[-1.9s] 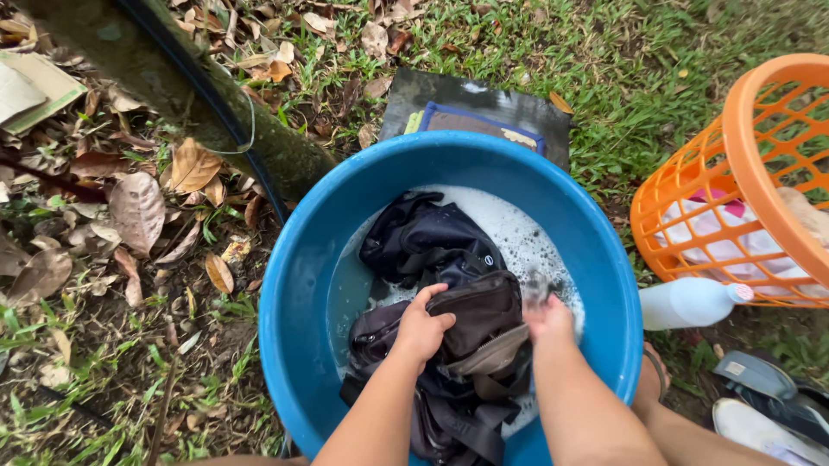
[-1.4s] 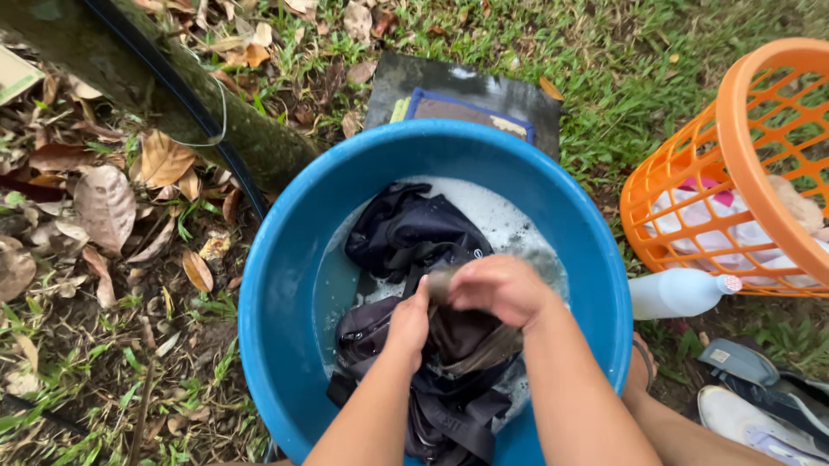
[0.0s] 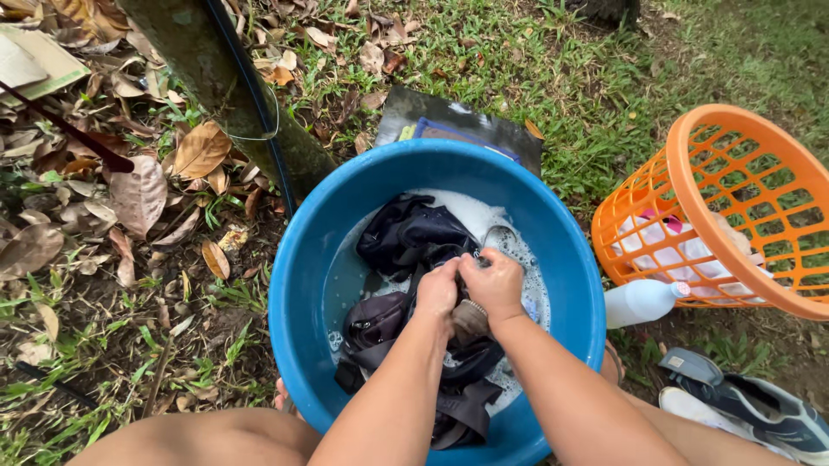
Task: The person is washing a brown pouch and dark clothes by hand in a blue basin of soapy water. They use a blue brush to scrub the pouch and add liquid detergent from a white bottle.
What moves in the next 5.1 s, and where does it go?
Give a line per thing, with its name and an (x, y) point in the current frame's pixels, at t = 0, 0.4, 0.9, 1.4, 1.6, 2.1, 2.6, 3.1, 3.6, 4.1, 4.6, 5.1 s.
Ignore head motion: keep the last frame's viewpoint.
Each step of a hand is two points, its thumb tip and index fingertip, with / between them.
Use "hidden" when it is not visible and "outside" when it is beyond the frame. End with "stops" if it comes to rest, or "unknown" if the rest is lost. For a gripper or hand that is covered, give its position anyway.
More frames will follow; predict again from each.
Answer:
brown zippered pouch: (469, 311) (463, 334) (499, 294) (501, 309) (495, 287) (457, 299) (488, 309) (501, 317) (483, 302) (495, 317) (508, 311) (523, 305)
left hand: (451, 262)/(463, 268) (462, 266)/(466, 280) (463, 254)/(458, 252) (501, 287)/(496, 273) (481, 246)/(481, 230) (457, 257)/(471, 268) (470, 262)/(484, 266) (486, 256)/(501, 273) (465, 283)/(458, 245) (481, 305)/(469, 253) (483, 314)/(496, 305) (505, 303)/(535, 287)
right hand: (460, 256)/(472, 260) (429, 309)/(447, 320) (540, 252)/(546, 269) (509, 268)/(509, 246) (513, 293)/(516, 274) (421, 318)/(431, 308) (464, 244)/(481, 255) (499, 248)/(516, 269) (468, 345)/(485, 297) (488, 303)/(489, 301) (545, 299)/(541, 283) (527, 310)/(514, 304)

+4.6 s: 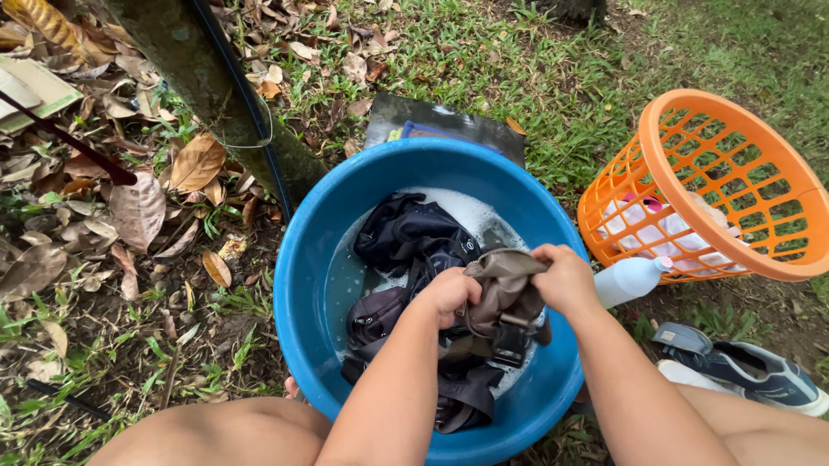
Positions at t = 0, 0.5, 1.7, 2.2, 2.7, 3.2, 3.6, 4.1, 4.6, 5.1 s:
brown zippered pouch: (503, 293) (516, 284) (487, 288) (491, 283) (494, 304) (495, 301) (496, 284) (492, 288) (491, 280) (483, 271)
left hand: (480, 297)/(491, 287) (498, 279)/(525, 263) (476, 276)/(480, 255) (491, 281)/(482, 256) (503, 306)/(498, 284) (489, 285)/(482, 272) (489, 278)/(488, 256) (469, 265)/(494, 262) (477, 292)/(461, 281) (457, 288)/(449, 272)
right hand: (537, 278)/(532, 263) (521, 290)/(508, 287) (513, 288)/(502, 271) (517, 287)/(509, 260) (508, 293)/(498, 278) (521, 289)/(509, 260) (519, 264)/(507, 240) (511, 256)/(503, 253) (512, 241)/(508, 245) (523, 249)/(523, 251)

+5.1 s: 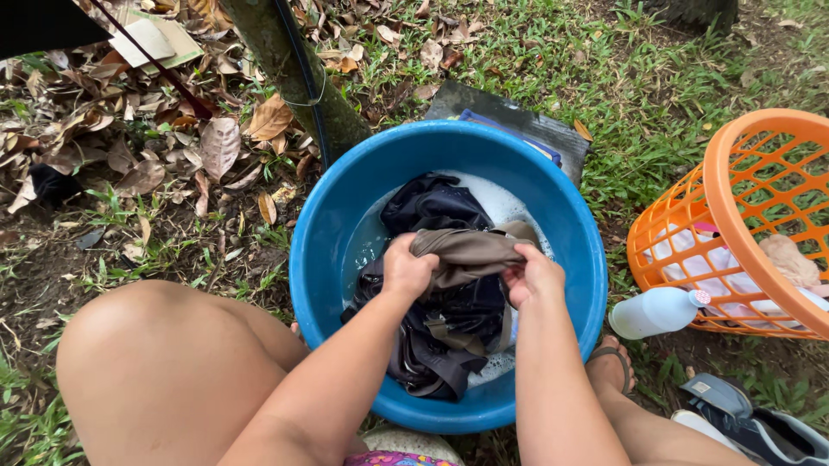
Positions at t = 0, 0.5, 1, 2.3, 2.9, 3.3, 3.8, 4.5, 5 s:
brown zippered pouch: (469, 254) (459, 259) (450, 257) (456, 252) (467, 262) (463, 247) (463, 243) (428, 213) (429, 236)
blue scrub brush: (509, 328) (509, 328) (509, 328) (509, 328) (509, 328) (509, 328) (520, 319) (542, 302) (430, 202)
left hand: (435, 261)/(432, 246) (441, 257)/(445, 241) (422, 257)/(419, 241) (452, 265)/(461, 250) (437, 237)/(446, 234) (446, 227)/(453, 208) (457, 267)/(454, 258) (411, 205)/(435, 198) (454, 228)/(471, 224)
right hand: (520, 243)/(520, 245) (480, 261)/(485, 267) (468, 279)/(469, 263) (484, 261)/(495, 247) (512, 244)/(508, 240) (508, 249)/(503, 249) (526, 301)/(524, 311) (547, 291)/(545, 302) (431, 222)/(468, 203)

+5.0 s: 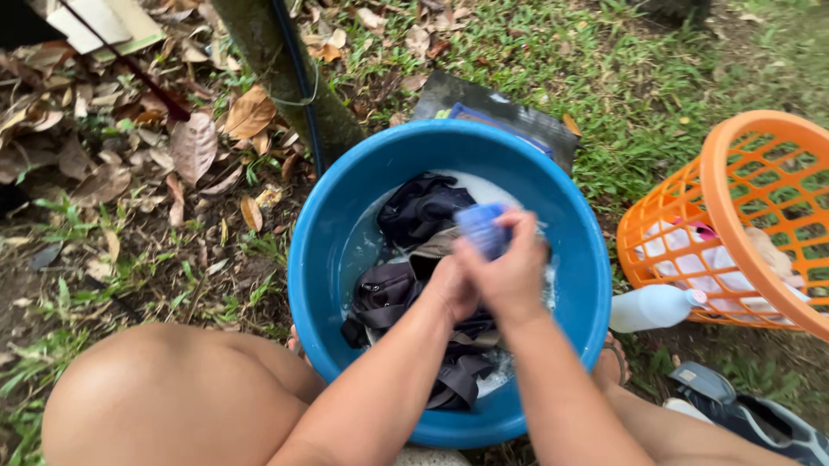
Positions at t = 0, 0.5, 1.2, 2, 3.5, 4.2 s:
brown zippered pouch: (447, 249) (491, 246) (476, 233) (466, 238) (461, 280) (468, 260)
blue scrub brush: (482, 229) (559, 264) (530, 305) (483, 268) (507, 305) (541, 278)
left hand: (475, 240)/(491, 235) (468, 230)/(505, 225) (449, 257)/(492, 224) (467, 229)/(509, 240) (485, 244)/(493, 249) (463, 227)/(502, 236)
right hand: (465, 241)/(504, 221) (537, 243)/(566, 246) (541, 272)/(544, 278) (470, 276)/(494, 250) (525, 269)/(525, 261) (522, 273)/(548, 261)

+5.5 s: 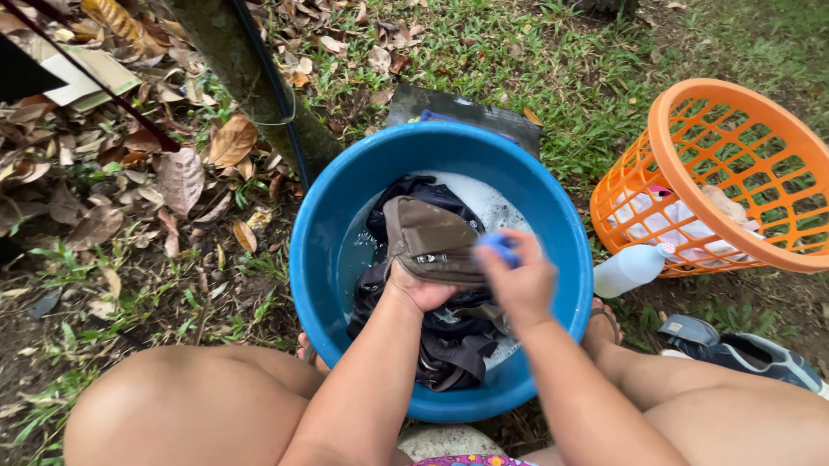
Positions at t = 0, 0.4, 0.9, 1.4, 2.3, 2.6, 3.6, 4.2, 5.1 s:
brown zippered pouch: (431, 242) (426, 240) (415, 252) (445, 250) (428, 237) (445, 254) (435, 238) (439, 241) (451, 275)
blue scrub brush: (497, 251) (473, 265) (487, 272) (415, 284) (466, 280) (466, 241) (474, 253) (460, 255) (496, 244)
left hand: (408, 216)/(458, 220) (406, 221)/(452, 219) (430, 228)/(454, 223) (445, 236)/(466, 233) (432, 230)/(454, 236) (434, 237)/(460, 235) (429, 237)/(460, 239) (437, 233)/(471, 231) (445, 256)/(469, 252)
right hand: (476, 255)/(495, 240) (458, 269)/(476, 250) (508, 237)/(499, 240) (404, 290)/(422, 261) (468, 253)/(467, 232) (449, 256)/(467, 224) (453, 265)/(479, 230) (439, 266)/(464, 232) (491, 217)/(503, 219)

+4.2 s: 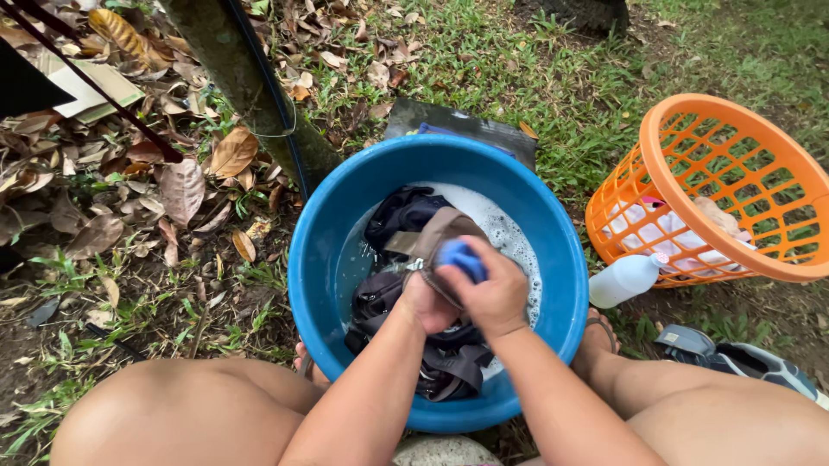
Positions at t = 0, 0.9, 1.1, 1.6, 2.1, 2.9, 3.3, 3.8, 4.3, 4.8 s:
brown zippered pouch: (440, 249) (452, 281) (449, 287) (447, 285) (440, 272) (427, 276) (429, 262) (425, 258) (418, 267) (426, 271)
blue scrub brush: (460, 261) (496, 252) (486, 241) (497, 278) (514, 320) (433, 242) (489, 252) (494, 280) (438, 250) (482, 244)
left hand: (439, 240)/(472, 239) (446, 263)/(469, 259) (437, 258)/(462, 259) (430, 253)/(459, 258) (421, 231)/(445, 231) (435, 237)/(459, 231) (426, 233)/(452, 228) (439, 245)/(459, 233) (418, 232)/(441, 235) (420, 242)/(441, 236)
right hand: (439, 272)/(465, 239) (491, 225)/(503, 228) (468, 238)/(484, 234) (505, 241)/(513, 245) (504, 319)/(517, 314) (421, 250)/(442, 222) (474, 237)/(491, 229) (483, 260)/(501, 254) (421, 265)/(443, 228) (464, 249)/(485, 226)

